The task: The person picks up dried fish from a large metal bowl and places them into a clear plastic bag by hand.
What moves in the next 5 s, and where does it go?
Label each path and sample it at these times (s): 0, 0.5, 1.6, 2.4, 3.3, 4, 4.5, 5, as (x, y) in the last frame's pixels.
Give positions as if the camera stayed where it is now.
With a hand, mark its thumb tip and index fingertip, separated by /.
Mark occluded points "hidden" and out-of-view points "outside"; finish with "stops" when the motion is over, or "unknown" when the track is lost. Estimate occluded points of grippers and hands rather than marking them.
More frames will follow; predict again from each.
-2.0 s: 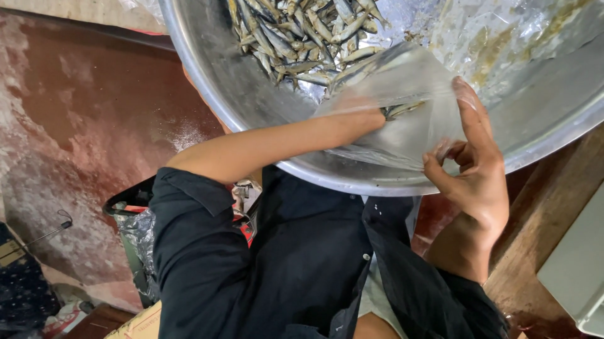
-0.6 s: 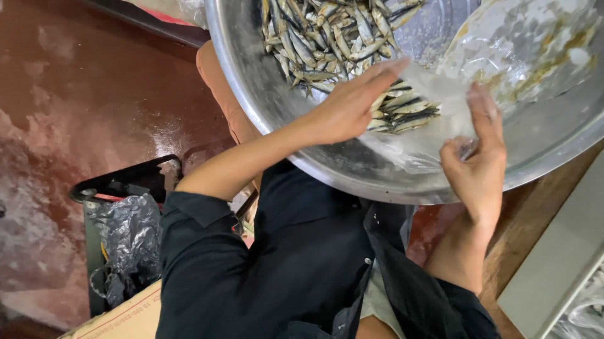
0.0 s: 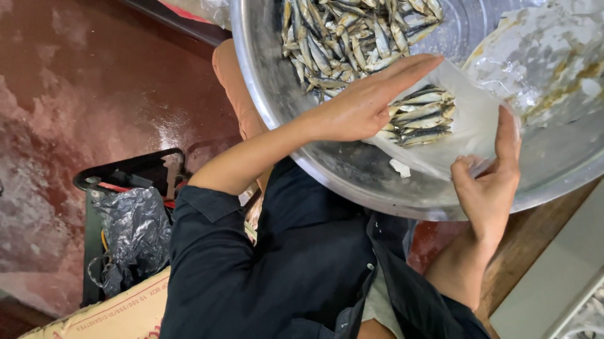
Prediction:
clear plastic bag: (439, 121) (430, 117) (438, 137) (446, 119) (448, 122) (426, 120) (433, 111) (442, 118)
left hand: (382, 104)/(441, 60) outside (478, 107)/(499, 109) (437, 97)/(445, 106) (449, 97)/(446, 108) unknown
right hand: (475, 160)/(502, 107) (471, 157)/(502, 107) (453, 162)/(492, 113) (458, 161)/(504, 112) (462, 161)/(508, 110) (451, 158)/(488, 118) (464, 158)/(485, 119) (478, 158)/(508, 115)

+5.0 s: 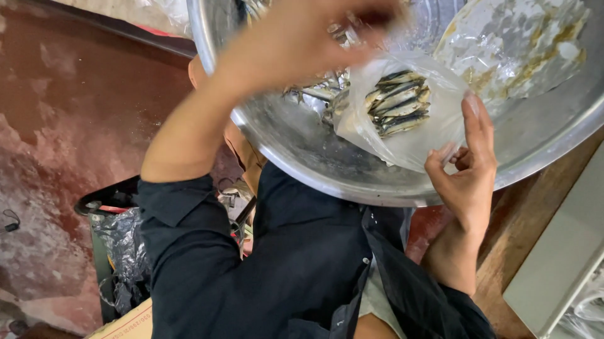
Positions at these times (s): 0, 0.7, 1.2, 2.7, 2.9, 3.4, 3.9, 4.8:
clear plastic bag: (404, 111) (414, 108) (411, 111) (417, 115) (407, 113) (409, 118) (409, 111) (403, 119)
handful of dried fish: (376, 17) (410, 102) (408, 105) hidden hidden hidden hidden hidden
left hand: (400, 64)/(411, 68) (408, 85)/(413, 93) (420, 81)/(417, 92) (359, 167)/(383, 135) (362, 131)/(358, 137) (361, 149)/(365, 153) outside/(317, 2) (373, 43)/(388, 30)
right hand: (446, 147)/(465, 101) (448, 144)/(473, 100) (442, 146)/(464, 100) (446, 145)/(454, 115) (431, 145)/(437, 116) (452, 151)/(462, 98) (451, 150)/(471, 93) (445, 149)/(458, 106)

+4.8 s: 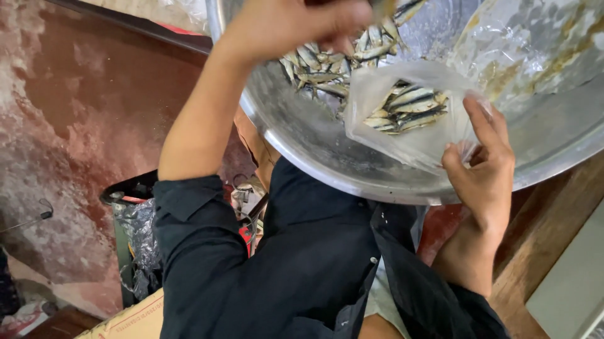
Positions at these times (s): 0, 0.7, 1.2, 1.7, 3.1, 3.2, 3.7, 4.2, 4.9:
clear plastic bag: (412, 115) (426, 111) (418, 110) (415, 113) (425, 112) (426, 112) (425, 116) (430, 113) (440, 121)
left hand: (373, 33)/(390, 20) (418, 120)/(458, 106) (443, 108)/(448, 107) (449, 106)/(454, 101) (380, 7)/(379, 3) (352, 10)/(358, 10) (323, 19)/(321, 30) (429, 86)/(435, 64) (423, 116)/(415, 120)
right hand: (455, 146)/(468, 101) (456, 147)/(483, 98) (455, 145)/(479, 99) (453, 145)/(477, 97) (459, 154)/(506, 98) (458, 153)/(509, 98) (453, 154)/(510, 100) (459, 153)/(512, 98) (453, 158)/(512, 101)

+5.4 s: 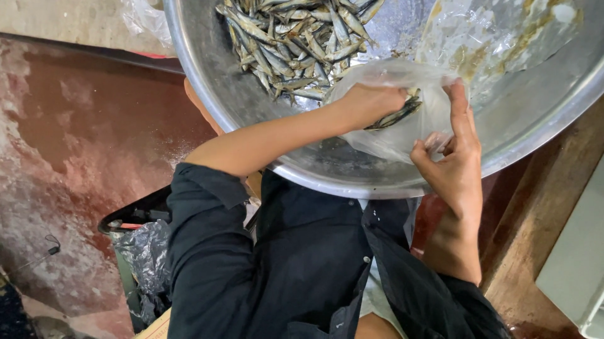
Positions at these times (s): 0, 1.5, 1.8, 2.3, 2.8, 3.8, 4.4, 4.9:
clear plastic bag: (398, 110) (401, 109) (402, 103) (395, 110) (386, 118) (403, 125) (396, 100) (401, 107)
left hand: (397, 101)/(399, 101) (345, 106)/(374, 65) (360, 95)/(393, 46) (353, 107)/(399, 71) unknown
right hand: (417, 144)/(456, 80) (419, 141)/(435, 84) (421, 139)/(443, 76) (425, 141)/(445, 79) (410, 137)/(424, 93) (427, 139)/(437, 88) (429, 140)/(451, 83) (431, 138)/(454, 81)

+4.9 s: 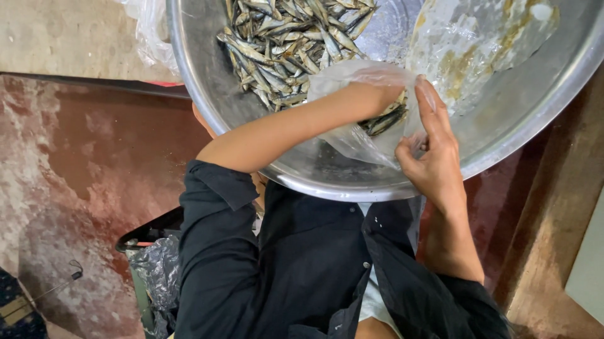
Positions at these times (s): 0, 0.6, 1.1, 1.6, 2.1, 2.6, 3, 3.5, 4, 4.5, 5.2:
clear plastic bag: (373, 111) (376, 109) (375, 110) (368, 111) (367, 116) (358, 128) (356, 120) (369, 136) (372, 119) stops
left hand: (399, 84)/(394, 93) (394, 85)/(388, 88) (388, 78)/(384, 89) (390, 83)/(389, 93) (393, 95)/(391, 102) (314, 73)/(312, 82) (299, 53)/(299, 52) (352, 80)/(371, 81) (409, 120)/(416, 122) (413, 109)/(436, 103) (394, 137)/(396, 134)
right hand: (406, 138)/(415, 83) (410, 138)/(418, 85) (413, 139)/(422, 85) (412, 139)/(417, 86) (407, 142)/(413, 90) (403, 141)/(401, 93) (410, 141)/(409, 92) (400, 147)/(395, 108) (410, 141)/(415, 93) stops

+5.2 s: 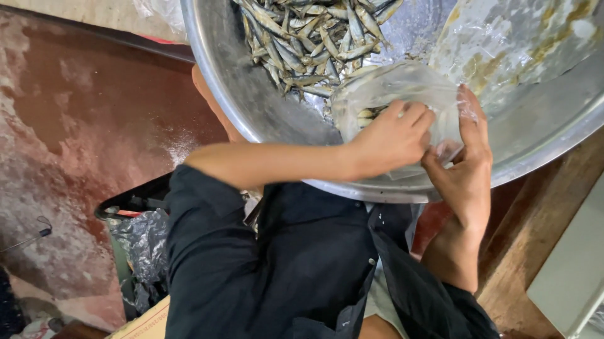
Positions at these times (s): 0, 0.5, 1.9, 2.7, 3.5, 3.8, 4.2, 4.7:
clear plastic bag: (398, 115) (403, 116) (380, 117) (407, 123) (398, 108) (396, 109) (413, 120) (409, 135)
left hand: (414, 135)/(416, 131) (356, 131)/(374, 90) (380, 155)/(405, 110) (377, 149)/(401, 99) (374, 156)/(407, 101) (372, 163)/(408, 106) (369, 161)/(405, 107) (372, 174)/(415, 133)
right hand: (440, 148)/(460, 92) (440, 132)/(469, 80) (388, 32)/(406, 27) (480, 49)/(474, 55) (405, 112)/(402, 115) (400, 110)/(396, 106) (432, 132)/(427, 109) (383, 93)/(379, 72)

